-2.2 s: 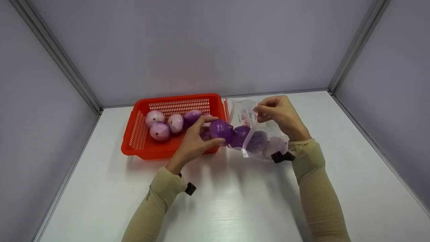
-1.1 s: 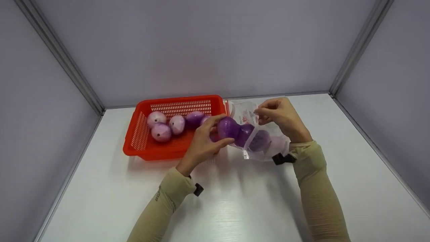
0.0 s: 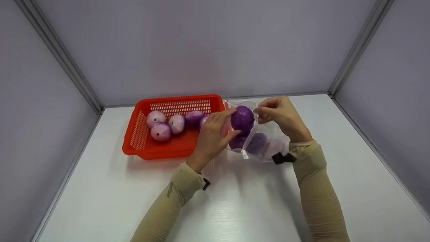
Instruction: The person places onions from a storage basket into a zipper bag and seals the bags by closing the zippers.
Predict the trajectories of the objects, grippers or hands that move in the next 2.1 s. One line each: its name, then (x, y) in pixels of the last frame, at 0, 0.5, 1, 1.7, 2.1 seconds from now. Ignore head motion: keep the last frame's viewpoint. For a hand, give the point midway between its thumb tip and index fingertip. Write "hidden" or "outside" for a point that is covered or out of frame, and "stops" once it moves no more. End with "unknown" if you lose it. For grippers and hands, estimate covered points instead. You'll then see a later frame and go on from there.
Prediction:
left hand: (239, 119) (238, 123) (228, 124) (223, 131) (187, 122)

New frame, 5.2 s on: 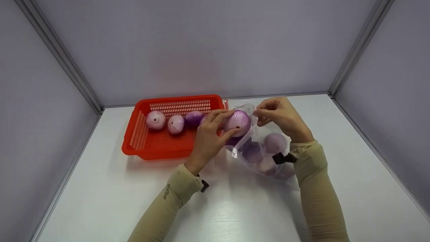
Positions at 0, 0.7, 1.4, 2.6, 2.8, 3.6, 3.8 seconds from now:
clear zipper bag: (261, 141) (260, 139) (257, 137) (259, 131) (257, 129) (253, 122) (254, 122)
dark purple onion: (234, 139) (234, 139) (236, 141) (236, 124) (236, 122) (248, 103) (256, 106)
purple and white onion: hidden hidden (256, 129) (264, 124) stops
light purple onion: (237, 124) (240, 123) hidden (249, 133) (247, 133) (243, 120) (244, 121)
left hand: (238, 120) (237, 122) (220, 131) (234, 132) (232, 127) (232, 101) (233, 104)
right hand: (254, 113) (256, 109) (259, 107) (260, 98) (261, 96) (281, 90) (289, 84)

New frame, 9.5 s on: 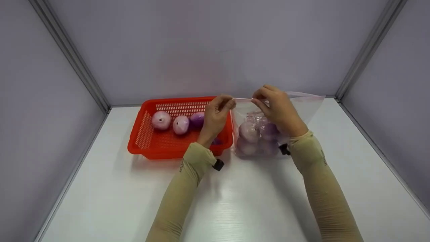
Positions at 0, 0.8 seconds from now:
right hand: (253, 101) (270, 99)

